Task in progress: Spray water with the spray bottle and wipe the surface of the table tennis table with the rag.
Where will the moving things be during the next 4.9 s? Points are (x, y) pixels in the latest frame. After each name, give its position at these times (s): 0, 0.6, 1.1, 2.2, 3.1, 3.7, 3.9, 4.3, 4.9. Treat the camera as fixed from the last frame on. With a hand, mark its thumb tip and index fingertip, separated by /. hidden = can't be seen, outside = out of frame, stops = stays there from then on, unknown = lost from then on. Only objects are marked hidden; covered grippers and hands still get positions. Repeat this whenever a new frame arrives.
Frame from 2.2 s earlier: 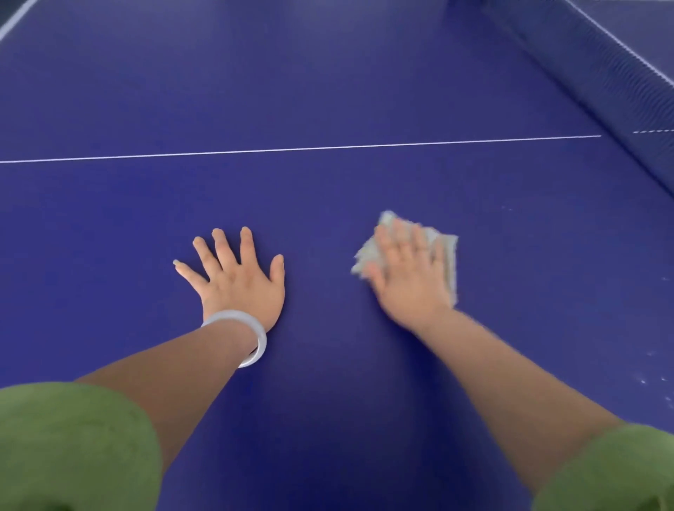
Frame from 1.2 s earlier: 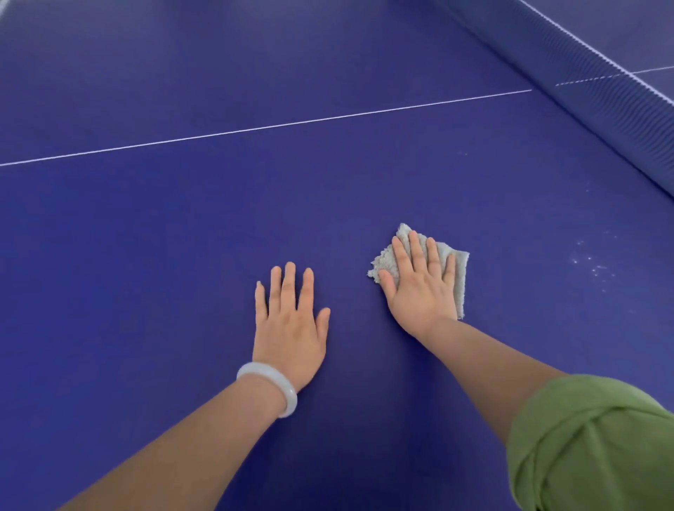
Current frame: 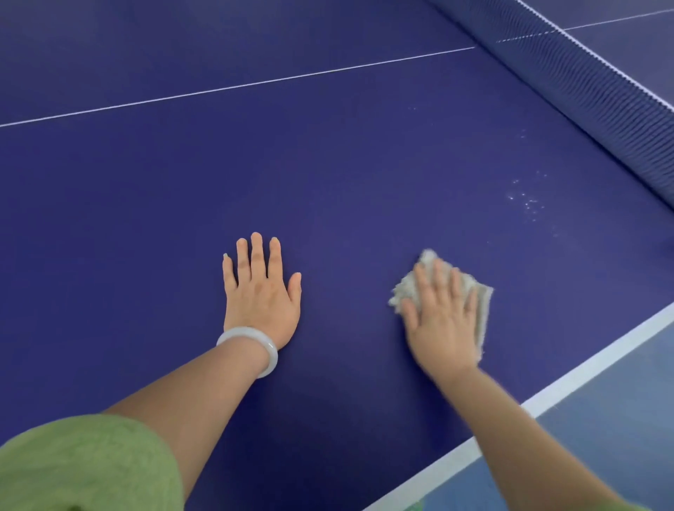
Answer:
grey cloth rag: (444, 299) (462, 352) (575, 322) (585, 294) (536, 253) (545, 252) (548, 254) (621, 281) (587, 312)
left hand: (293, 273)/(269, 241) (320, 268)/(300, 236) (387, 264)/(351, 239) (386, 263)/(350, 239) (389, 263)/(348, 244) (483, 258)/(453, 235) stops
right hand: (412, 298)/(424, 265) (424, 367)/(428, 320) (539, 315)/(544, 288) (552, 295)/(552, 264) (507, 264)/(502, 233) (517, 263)/(516, 231) (521, 261)/(520, 231) (592, 279)/(593, 256) (558, 328)/(552, 289)

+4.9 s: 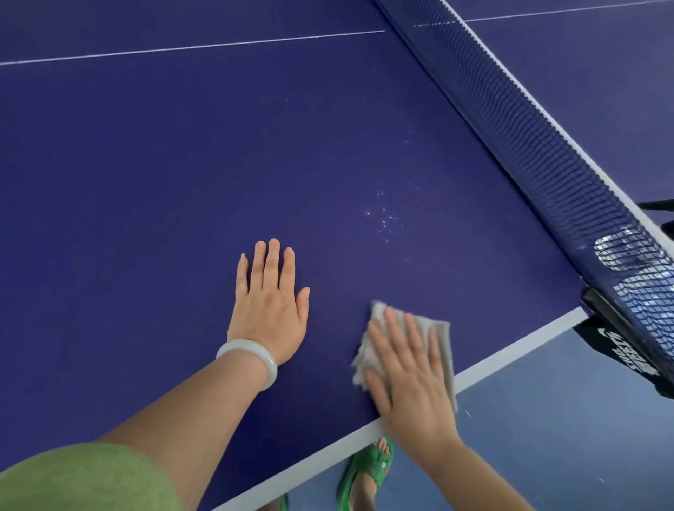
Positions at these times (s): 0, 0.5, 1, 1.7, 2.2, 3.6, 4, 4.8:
grey cloth rag: (405, 353) (468, 319) (527, 289) (503, 279) (472, 266) (468, 258) (446, 194) (356, 235)
left hand: (302, 286)/(283, 250) (322, 297)/(293, 271) (382, 300)/(336, 280) (380, 300)/(334, 280) (380, 302)/(334, 282) (382, 300)/(337, 281) (381, 303)/(337, 282) (264, 230)/(222, 209)
right hand: (372, 369)/(377, 323) (437, 326)/(444, 289) (497, 295)/(494, 259) (479, 299)/(466, 264) (451, 287)/(436, 253) (439, 268)/(442, 234) (420, 198)/(427, 170) (328, 259)/(323, 221)

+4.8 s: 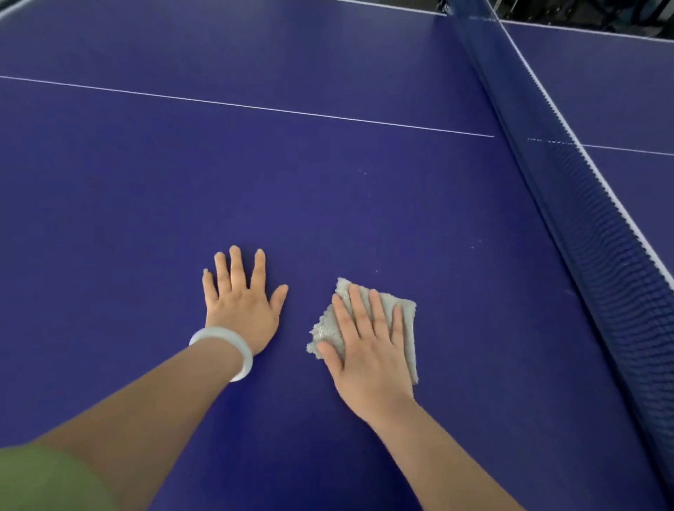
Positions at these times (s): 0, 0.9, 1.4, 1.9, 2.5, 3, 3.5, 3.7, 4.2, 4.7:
grey cloth rag: (366, 327) (426, 302) (422, 282) (446, 257) (517, 299) (545, 275) (548, 285) (535, 245) (513, 197) (497, 159)
left hand: (280, 284)/(254, 250) (269, 281)/(251, 250) (270, 283)/(251, 255) (276, 285)/(255, 266) (430, 244)/(397, 221) (423, 256)/(396, 227) (428, 251)/(394, 228) (426, 252)/(393, 229) (427, 251)/(393, 228) (428, 244)/(391, 232)
right hand: (323, 340)/(339, 297) (396, 299)/(410, 270) (391, 279)/(408, 252) (417, 258)/(428, 233) (486, 295)/(498, 271) (515, 261)/(538, 247) (514, 282)/(524, 260) (505, 245)/(511, 222) (485, 198)/(491, 174) (477, 162)/(480, 140)

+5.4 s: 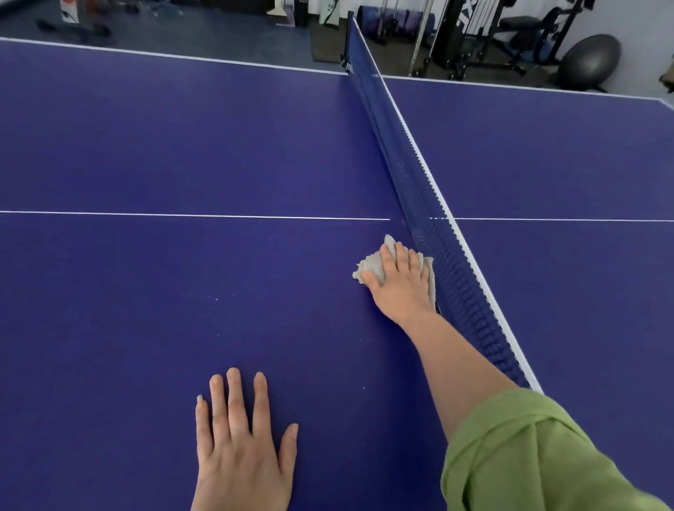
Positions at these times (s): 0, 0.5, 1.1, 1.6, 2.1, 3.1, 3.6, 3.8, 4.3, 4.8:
grey cloth rag: (397, 273) (428, 420) (429, 378) (398, 359) (372, 351) (159, 260) (369, 288) (200, 295) (410, 381) (244, 380)
left hand: (286, 416)/(246, 386) (285, 429)/(250, 387) (287, 427)/(252, 387) (288, 429)/(253, 389) (146, 390)/(123, 361) (134, 385)/(108, 361) (132, 387)/(107, 362) (131, 387)/(104, 355) (125, 385)/(102, 351) (130, 386)/(106, 349)
right hand: (368, 270)/(387, 245) (388, 427)/(404, 380) (395, 375)/(414, 337) (362, 350)/(385, 318) (337, 353)/(357, 313) (127, 267)/(130, 242) (338, 278)/(362, 261) (169, 298)/(184, 265) (380, 367)/(403, 338) (208, 379)/(229, 336)

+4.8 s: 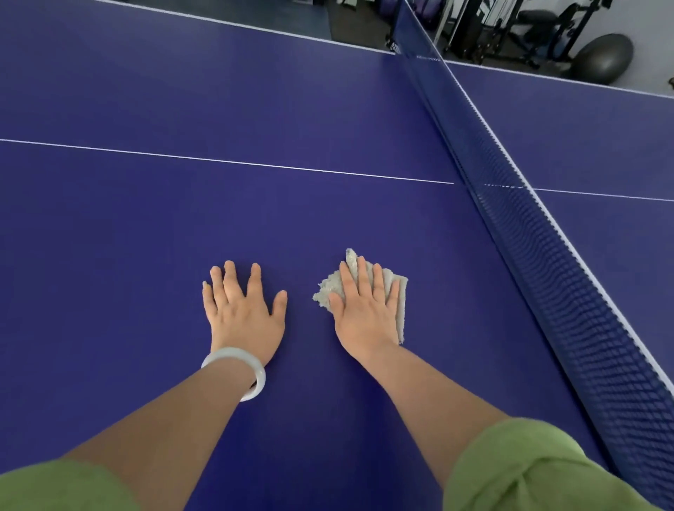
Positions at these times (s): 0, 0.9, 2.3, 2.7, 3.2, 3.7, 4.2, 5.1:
grey cloth rag: (364, 294) (292, 335) (356, 313) (270, 457) outside outside outside outside
left hand: (280, 290)/(252, 264) (89, 368)/(48, 341) (94, 371)/(50, 340) (102, 371)/(53, 344) (60, 464)/(37, 399) outside outside outside
right hand: (337, 290)/(347, 260) (265, 352)/(256, 315) (332, 311)/(340, 279) (231, 485)/(234, 422) outside outside outside outside

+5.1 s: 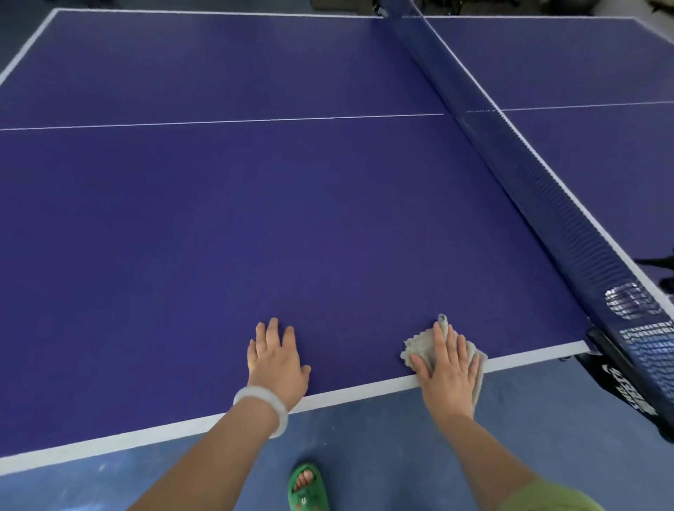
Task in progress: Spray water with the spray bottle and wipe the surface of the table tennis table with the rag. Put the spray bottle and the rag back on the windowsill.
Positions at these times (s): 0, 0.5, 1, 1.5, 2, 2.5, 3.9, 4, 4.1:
grey cloth rag: (444, 356) (491, 360) (514, 392) outside outside outside outside outside outside
clear spray bottle with black trigger: (645, 295) (645, 295) (645, 295) (645, 295) (645, 295) (645, 295) (647, 281) (651, 279) (659, 278)
left hand: (308, 358)/(287, 321) (396, 375)/(376, 329) (399, 377)/(387, 349) (588, 457)/(558, 443) outside outside outside/(664, 271) outside outside
right hand: (415, 352)/(440, 324) (469, 355)/(510, 374) (513, 381)/(521, 400) outside outside outside outside outside outside

